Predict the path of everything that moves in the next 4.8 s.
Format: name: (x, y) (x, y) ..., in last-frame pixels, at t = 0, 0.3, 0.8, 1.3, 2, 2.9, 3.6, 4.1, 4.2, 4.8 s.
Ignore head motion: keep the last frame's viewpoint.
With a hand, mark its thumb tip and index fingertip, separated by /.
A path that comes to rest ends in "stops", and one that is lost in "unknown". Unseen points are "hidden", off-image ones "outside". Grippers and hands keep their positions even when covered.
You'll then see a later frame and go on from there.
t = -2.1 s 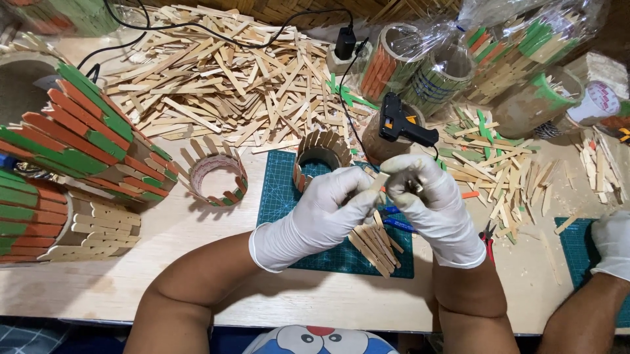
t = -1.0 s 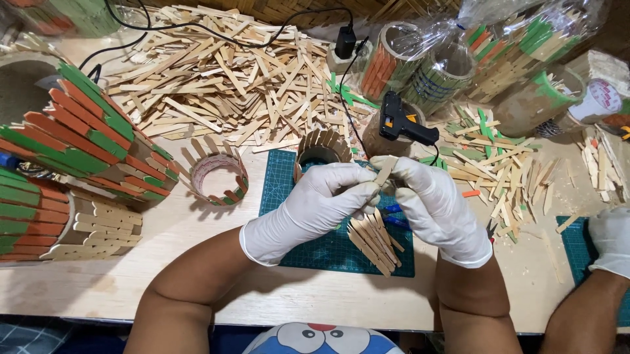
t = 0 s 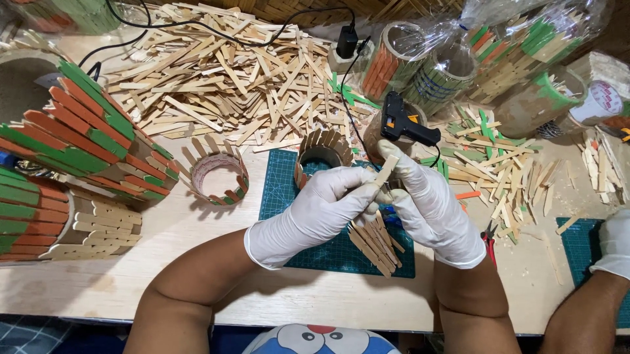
short craft stick, green on one side: (386, 171) (385, 173) (386, 177) (386, 182) (386, 187) (389, 191) (384, 186) (380, 185) (382, 184) (385, 190)
small metal clipper: (395, 184) (395, 186) (396, 189) (397, 192) (399, 195) (403, 197) (395, 195) stops
left hand: (375, 184)/(381, 198) (376, 187)/(379, 204) (374, 189)/(381, 204) (379, 193)/(377, 213) (380, 197)/(378, 218) (379, 207)/(383, 224) (377, 194)/(381, 214) (377, 190)/(376, 214) (378, 192)/(377, 216) (378, 200)/(379, 222)
right hand: (393, 188)/(382, 141) (396, 188)/(390, 139) (393, 193)/(389, 146) (392, 200)/(385, 152) (393, 199)/(382, 158) (391, 202)/(380, 163) (393, 204)/(377, 157) (387, 195)/(366, 168) (387, 195)/(369, 170) (391, 203)/(372, 178)

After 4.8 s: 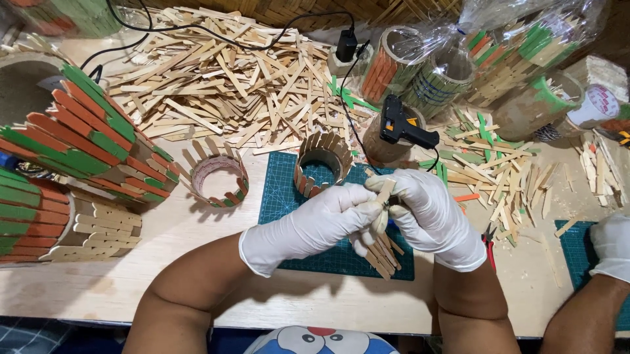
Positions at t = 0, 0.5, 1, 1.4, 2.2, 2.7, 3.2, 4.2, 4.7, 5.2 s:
short craft stick, green on one side: (385, 193) (381, 189) (381, 182) (387, 184) (372, 174) (377, 177) (379, 182) (379, 182) (379, 180) (380, 176)
small metal clipper: (394, 201) (391, 196) (390, 192) (396, 191) (382, 189) (386, 192) (387, 196) (387, 193) (386, 191) (387, 188)
left hand: (378, 203)/(379, 225) (379, 196)/(379, 215) (376, 193)/(383, 210) (383, 184)/(383, 207) (368, 177)/(369, 201) (373, 186)/(373, 207) (373, 189)/(369, 212) (379, 184)/(378, 206) (376, 180)/(370, 204) (372, 181)/(377, 202)
right hand: (391, 206)/(372, 181) (388, 200)/(369, 176) (387, 195)/(368, 171) (395, 193)/(377, 177) (375, 190)/(367, 156) (374, 201)/(371, 169) (377, 201)/(367, 170) (378, 199)/(368, 179) (376, 186)/(365, 166) (381, 188)/(366, 166)

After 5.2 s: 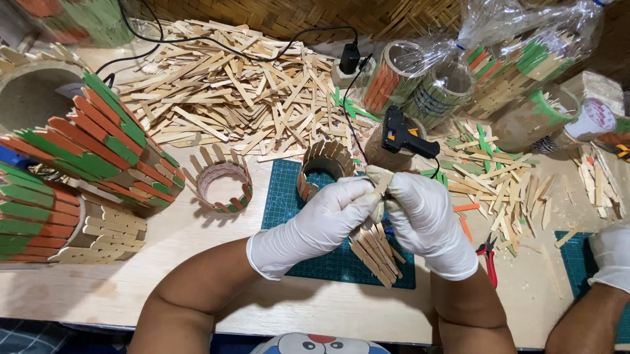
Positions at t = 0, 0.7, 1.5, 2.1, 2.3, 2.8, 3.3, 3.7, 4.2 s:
short craft stick, green on one side: (382, 185) (376, 181) (375, 178) (390, 195) (390, 185) (390, 197) (377, 210) (374, 205) (376, 184)
small metal clipper: (388, 197) (387, 192) (387, 192) (425, 186) (418, 185) (432, 193) (428, 207) (425, 217) (423, 206)
left hand: (374, 190)/(378, 211) (376, 183)/(372, 200) (371, 182)/(366, 207) (381, 198)/(380, 204) (376, 192)/(380, 209) (388, 199)/(385, 201) (374, 199)/(379, 193) (370, 194)/(373, 186) (378, 193)/(375, 182)
right hand: (382, 197)/(368, 176) (390, 194)/(379, 181) (396, 188)/(380, 175) (393, 179)/(396, 182) (396, 189)/(389, 179) (392, 188)/(400, 176) (392, 216)/(377, 220) (383, 212)/(387, 198) (379, 195)/(391, 182)

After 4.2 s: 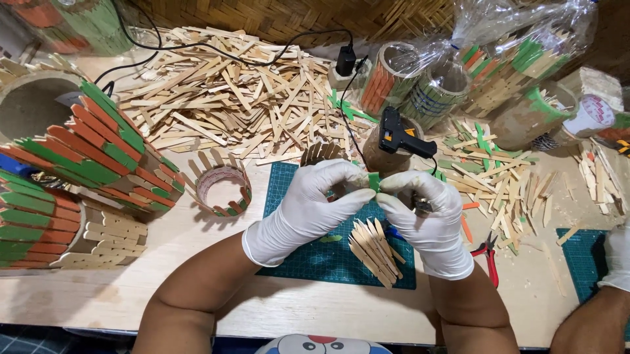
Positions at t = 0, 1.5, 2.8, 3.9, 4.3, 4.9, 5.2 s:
small metal clipper: (421, 205) (404, 189) (397, 194) (399, 194) (398, 193) (408, 194) (415, 195)
left hand: (376, 192)/(372, 181) (372, 195)/(381, 202) (372, 196)/(377, 212) (369, 190)/(383, 194) (372, 193)/(386, 199) (373, 195)/(383, 206) (374, 188)/(381, 200)
right hand: (378, 194)/(389, 181) (406, 196)/(382, 162) (389, 191)/(381, 169) (385, 190)/(387, 182) (385, 195)/(384, 185) (395, 195)/(387, 195) (399, 191)/(395, 171)

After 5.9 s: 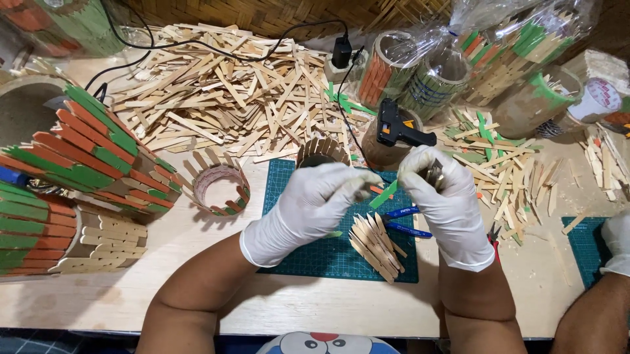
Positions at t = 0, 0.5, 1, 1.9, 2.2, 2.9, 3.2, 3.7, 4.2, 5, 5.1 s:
short craft stick, green on one side: (384, 195) (392, 159) (352, 180) (290, 214) stops
small metal clipper: (433, 175) (449, 144) (489, 171) (548, 209) (457, 138) (403, 147) (444, 144) (416, 135) (421, 145) (407, 142) (410, 141)
short green craft stick: hidden (365, 153) (365, 153) (365, 153) (365, 153) (383, 124) (391, 111) (360, 83) (351, 83) (345, 91) (349, 91)
left hand: (361, 176)/(377, 182) (366, 133)/(381, 81) (370, 119)/(395, 74) (343, 143)/(375, 93) (322, 196)/(347, 169) (336, 211)/(346, 205) (340, 203)/(354, 197) (351, 107)/(349, 126) (345, 107)/(339, 126) (350, 119)/(352, 116) (352, 122)/(357, 106)
right hand: (398, 174)/(401, 181) (409, 149)/(412, 145) (380, 94)/(381, 72) (521, 222)/(511, 204) (443, 145)/(425, 133) (399, 157)/(399, 138) (419, 133)/(405, 127) (375, 135)/(381, 113) (372, 128)/(383, 111) (350, 135)/(355, 126) (356, 134)/(361, 127)

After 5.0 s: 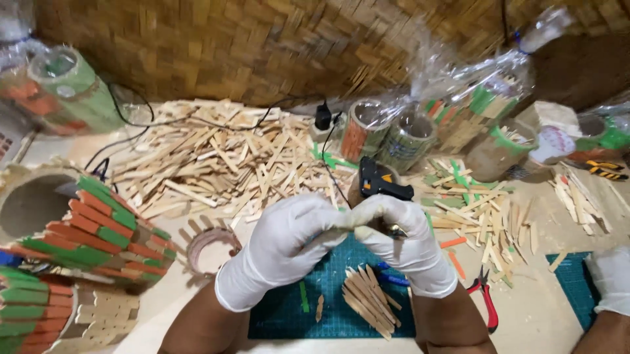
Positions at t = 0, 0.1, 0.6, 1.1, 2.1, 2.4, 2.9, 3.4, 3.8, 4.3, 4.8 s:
small metal clipper: (396, 231) (398, 231) (380, 220) (362, 211) (360, 207) (360, 204) (357, 203) (363, 198) (365, 202) (370, 201) (374, 199)
short green craft stick: (344, 225) (347, 227) (351, 208) (343, 201) (344, 200) (347, 195) (345, 196) (342, 196) (344, 193) (336, 184) (333, 185)
left hand: (348, 229)/(350, 226) (350, 231)/(353, 219) (338, 208)/(333, 229) (338, 201)/(332, 217) (340, 203)/(330, 223) (341, 206)/(333, 222) (340, 203)/(330, 224) (341, 206)/(334, 221) (343, 203)/(336, 214) (332, 193)/(326, 210) (329, 192)/(325, 212)
right hand: (350, 225)/(353, 219) (354, 225)/(358, 220) (347, 222)/(357, 186) (361, 216)/(357, 183) (363, 210)/(357, 181) (363, 205)/(354, 173) (353, 206)/(346, 176) (358, 203)/(357, 175) (359, 200)/(354, 182) (384, 198)/(368, 173) (365, 199)/(358, 175)

